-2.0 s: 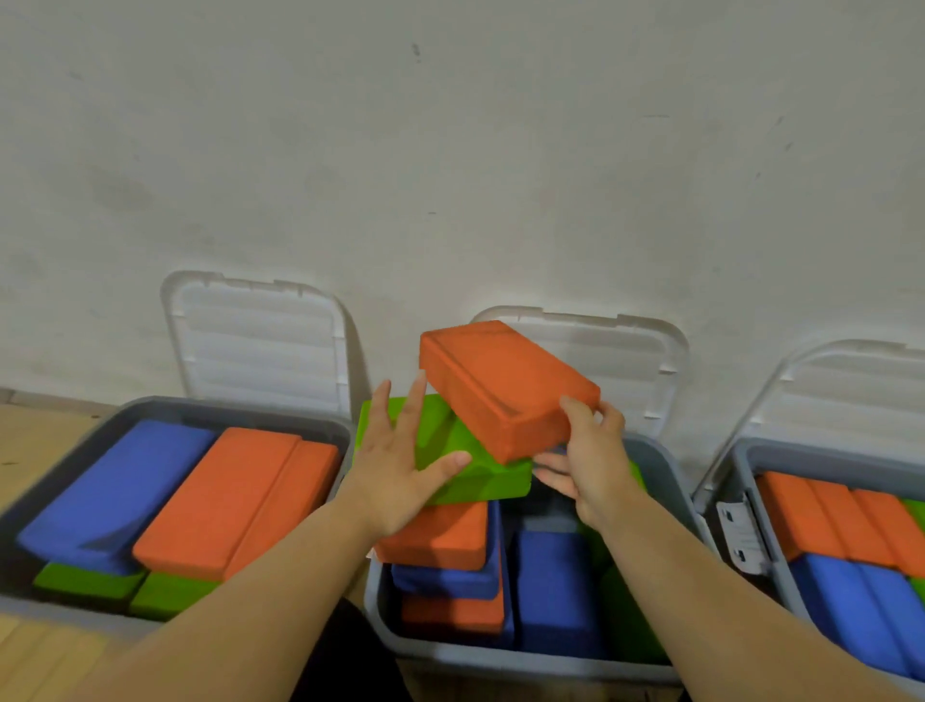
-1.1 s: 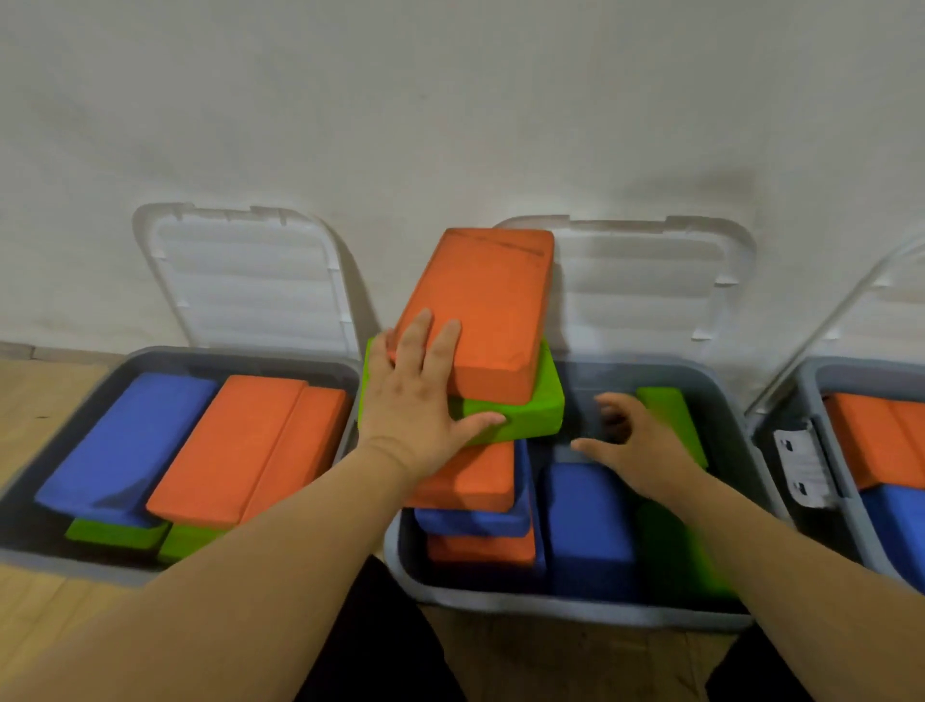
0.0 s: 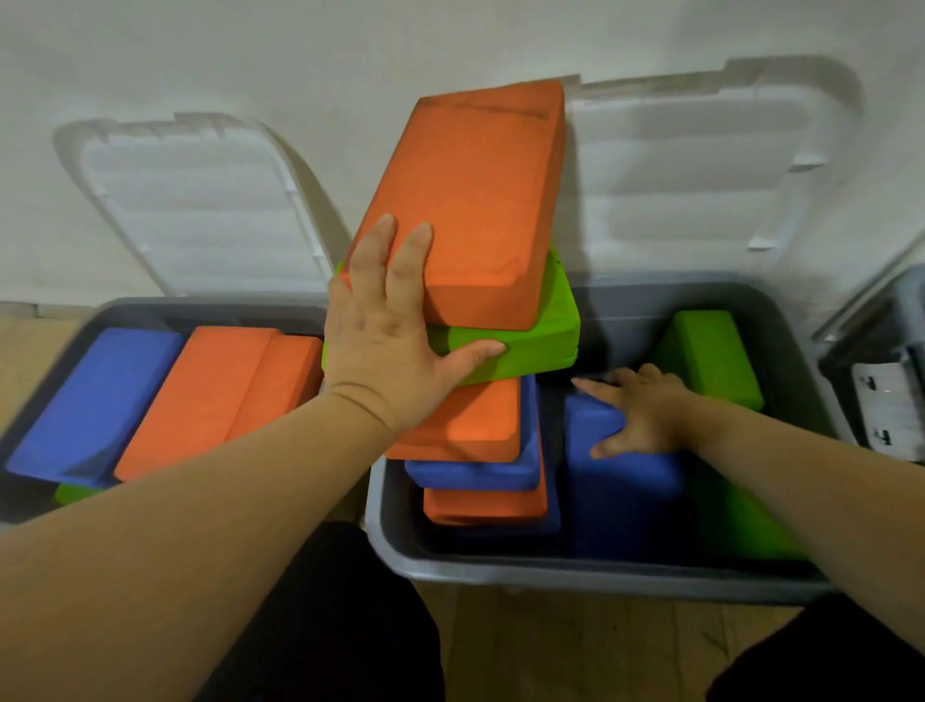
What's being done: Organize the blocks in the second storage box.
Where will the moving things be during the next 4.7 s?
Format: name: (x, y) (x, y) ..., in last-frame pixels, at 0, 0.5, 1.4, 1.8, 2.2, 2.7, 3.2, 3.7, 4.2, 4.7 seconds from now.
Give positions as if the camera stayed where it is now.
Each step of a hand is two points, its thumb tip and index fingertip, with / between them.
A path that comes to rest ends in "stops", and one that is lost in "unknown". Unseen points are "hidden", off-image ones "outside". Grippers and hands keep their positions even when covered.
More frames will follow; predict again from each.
orange foam block with dark scuff: (470, 203) (470, 203) (470, 203) (475, 217) (495, 172) (628, 438) (618, 466) (627, 459) (606, 473) (605, 507)
green foam block: (509, 336) (509, 336) (509, 336) (509, 336) (509, 336) (462, 313) (471, 308) (459, 302) (461, 303) (478, 307)
blue foam block: (622, 475) (635, 458) (658, 492) stops
left hand: (495, 340)/(414, 226) (501, 339)/(415, 228) (490, 343)/(410, 233) (504, 379)/(431, 235) (488, 399)/(381, 242) (487, 409)/(448, 292) (511, 387)/(474, 283) (499, 383)/(465, 285) (504, 386)/(472, 288) (498, 398)/(484, 295)
right hand: (589, 453)/(577, 374) (615, 427)/(629, 364) (590, 345)/(645, 294) (492, 227)/(525, 188) (526, 251)/(612, 106) (653, 427)/(706, 344) (612, 450)/(667, 380) (616, 458)/(705, 360) (586, 479)/(611, 438) (569, 533)/(614, 470)

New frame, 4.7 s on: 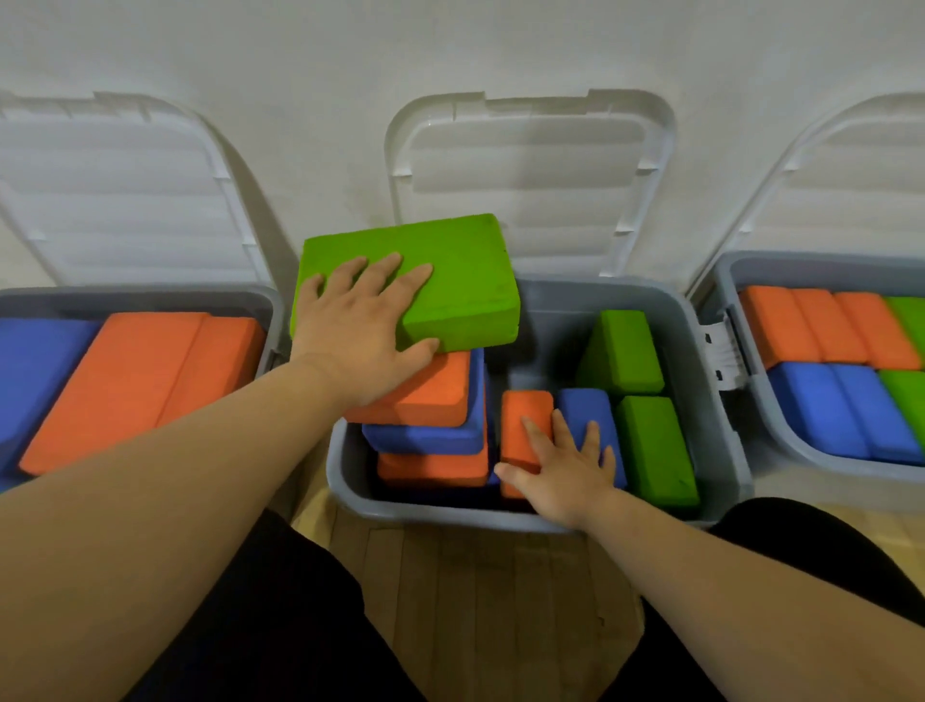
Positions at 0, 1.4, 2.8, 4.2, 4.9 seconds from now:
green foam block: (410, 287) (588, 321) (582, 339) stops
orange foam block: (425, 392) (425, 392) (437, 338) (559, 322) (540, 336)
left hand: (437, 340)/(421, 260) (443, 372)/(433, 324) (458, 372)/(438, 332) (464, 424)/(444, 375) (463, 425)/(444, 374)
right hand: (499, 465)/(531, 416) (575, 346)/(627, 273) (495, 375)/(494, 352) (558, 320)/(590, 265) (521, 326)/(542, 288)

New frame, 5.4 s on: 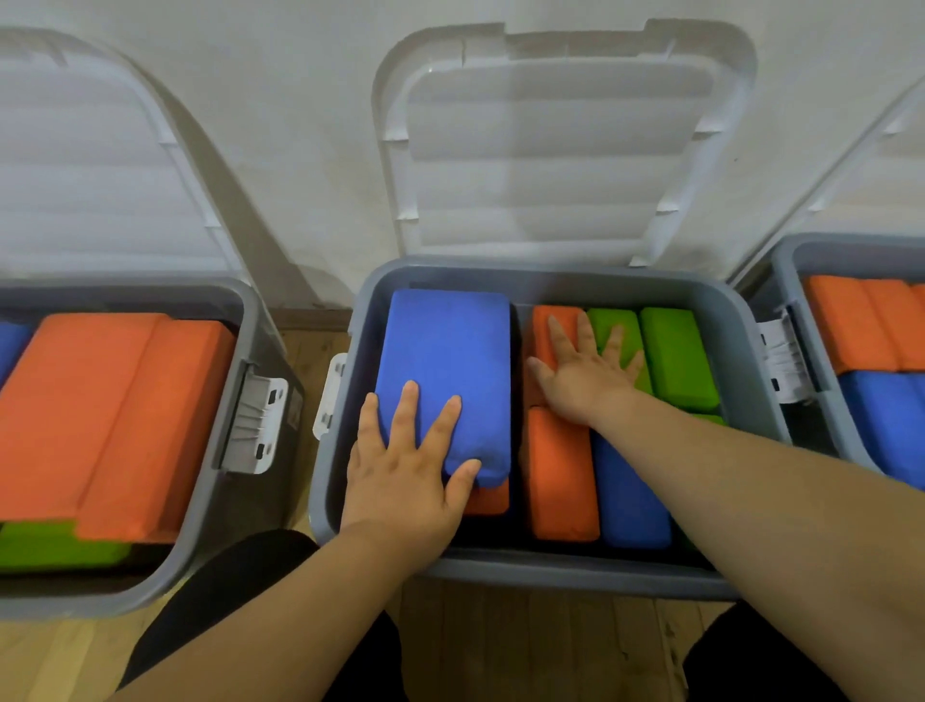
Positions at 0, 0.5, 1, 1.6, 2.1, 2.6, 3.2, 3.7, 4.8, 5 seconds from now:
orange foam block: (556, 355) (525, 349) stops
blue foam block: (445, 384) (450, 382) (613, 400) (645, 454) stops
orange foam block: (488, 498) (488, 498) (488, 498) (436, 436) (421, 416) (317, 372) (317, 370) (443, 248) (651, 300) (651, 300)
blue foam block: hidden hidden hidden hidden (450, 528) (444, 450) (427, 433) (587, 334) (603, 405) (603, 405)
left hand: (472, 458)/(447, 391) (482, 468)/(453, 398) (575, 517)/(576, 427) (410, 493)/(370, 410) (407, 476)/(345, 390) (290, 430)/(238, 377) (286, 427)/(228, 378) (371, 340)/(322, 287) (374, 440)/(337, 370) (375, 474)/(334, 400)
right hand: (531, 358)/(553, 318) (519, 428)/(515, 381) (638, 426)/(685, 380) (462, 465)/(493, 411) (461, 417)/(501, 357) (445, 445)/(482, 410) (419, 470)/(468, 402) (633, 361)/(668, 282) (475, 469)/(469, 392) (432, 472)/(433, 416)

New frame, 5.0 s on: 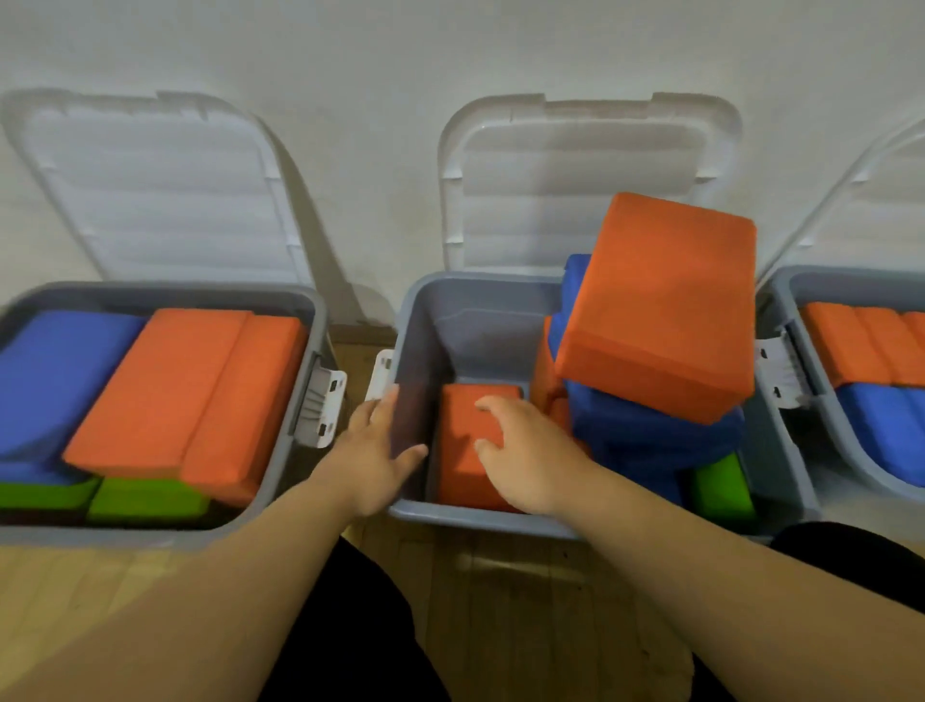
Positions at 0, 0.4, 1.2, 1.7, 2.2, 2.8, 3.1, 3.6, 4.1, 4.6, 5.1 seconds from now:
orange foam block: (662, 304) (662, 304) (662, 304) (662, 304) (662, 304) (662, 304) (662, 304) (661, 282) (497, 276) (480, 434) (478, 440)
orange foam block: (477, 443) (478, 441) (461, 421) (462, 410) (455, 400) (510, 447) (540, 444) stops
left hand: (424, 447)/(390, 386) (428, 463)/(397, 393) (434, 465)/(390, 386) (441, 487)/(391, 388) (443, 487)/(392, 387) (441, 500)/(393, 386) (441, 501)/(388, 386) (605, 403)/(588, 302) (485, 309)/(418, 180) (466, 428)/(453, 377) (466, 438)/(461, 381)
right hand: (477, 439)/(477, 397) (468, 468)/(500, 447) (464, 439)/(495, 400) (446, 428)/(477, 378) (434, 385)/(454, 328) (481, 417)/(503, 370) (481, 449)/(474, 382) (668, 398)/(702, 248) (506, 362)/(565, 207) (494, 467)/(497, 385) (520, 446)/(503, 390)

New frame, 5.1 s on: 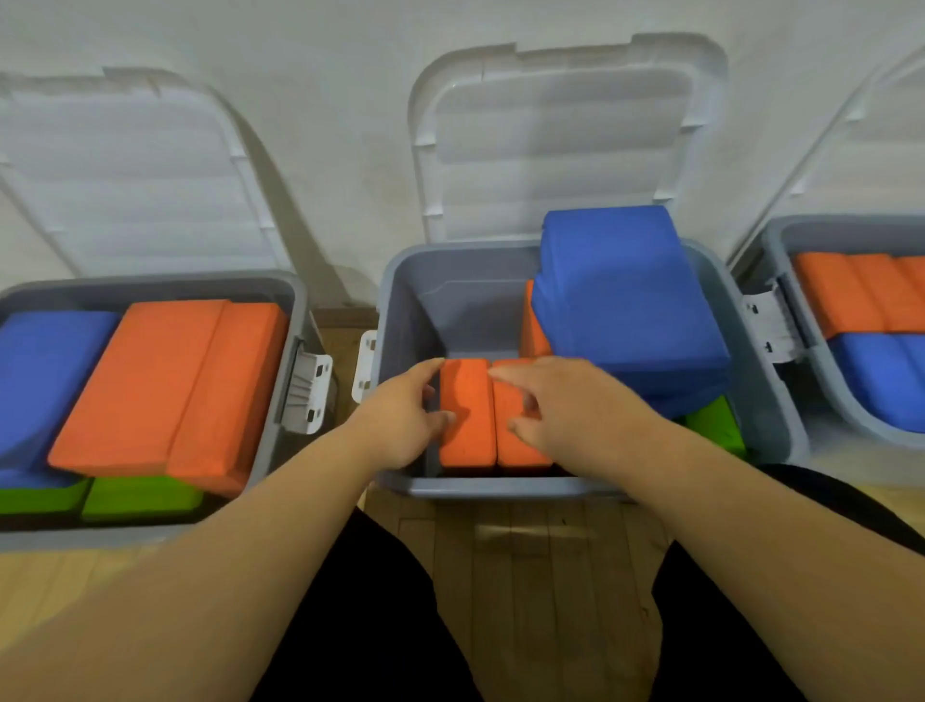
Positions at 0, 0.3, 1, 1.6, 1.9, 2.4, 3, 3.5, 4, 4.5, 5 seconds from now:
blue foam block: (665, 400) (665, 400) (665, 400) (621, 333) (626, 333) (626, 321) (643, 291) (640, 260) (439, 280) (471, 277) (463, 296)
blue foam block: (627, 295) (613, 294) (513, 297) (509, 271) (520, 271) (509, 278) (512, 287) (512, 309) stops
left hand: (456, 412)/(448, 355) (547, 409)/(531, 332) (524, 351)/(505, 252) (552, 324)/(509, 233) (565, 321)/(519, 237) (552, 322)/(501, 240) (551, 308)/(505, 239) (576, 329)/(526, 286) (450, 288)/(397, 222) (520, 265)/(464, 180) (495, 268)/(462, 231)
right hand: (508, 417)/(488, 362) (621, 400)/(605, 295) (558, 324)/(562, 237) (603, 360)/(668, 296) (602, 354)/(683, 306) (635, 346)/(659, 294) (651, 342)/(694, 261) (657, 322)/(700, 250) (529, 418)/(571, 348) stops

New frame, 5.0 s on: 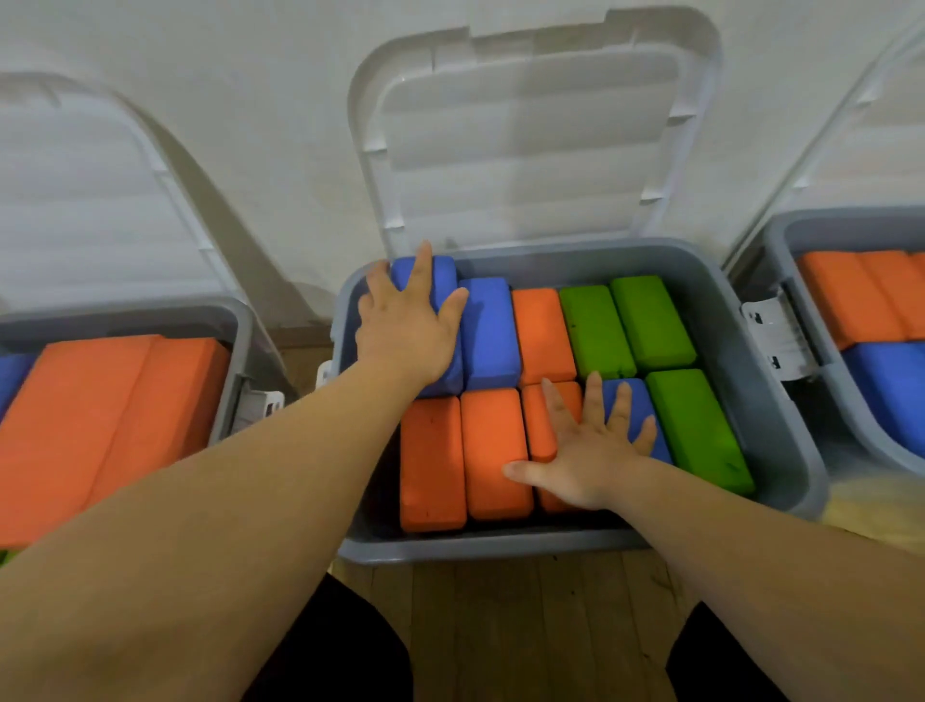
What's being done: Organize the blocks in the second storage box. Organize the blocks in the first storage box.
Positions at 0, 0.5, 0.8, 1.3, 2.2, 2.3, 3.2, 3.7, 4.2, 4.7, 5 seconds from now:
blue foam block: (428, 321) (417, 334) (431, 340) stops
orange foam block: (162, 417) (162, 417) (162, 417) (162, 417) (162, 417) (162, 417) (129, 407) outside outside outside outside
orange foam block: (69, 431) (69, 431) (69, 431) (69, 431) (69, 431) (69, 431) (69, 431) (69, 431) (44, 414) (13, 445) (49, 450)
blue foam block: (13, 376) (13, 376) (13, 376) (13, 376) (13, 376) (13, 376) (13, 376) (13, 376) (13, 376) outside outside
left hand: (461, 291)/(422, 248) (479, 372)/(471, 317) (492, 381)/(477, 323) (496, 397)/(483, 342) outside outside outside/(11, 407) outside outside outside outside
right hand: (504, 468)/(551, 379) (500, 471)/(548, 380) (503, 466)/(551, 379) (508, 461)/(552, 380) (2, 500)/(138, 382) outside/(137, 380) (51, 430)/(133, 332) outside/(22, 217) (28, 391)/(120, 335) outside/(100, 380) (23, 480)/(117, 388)

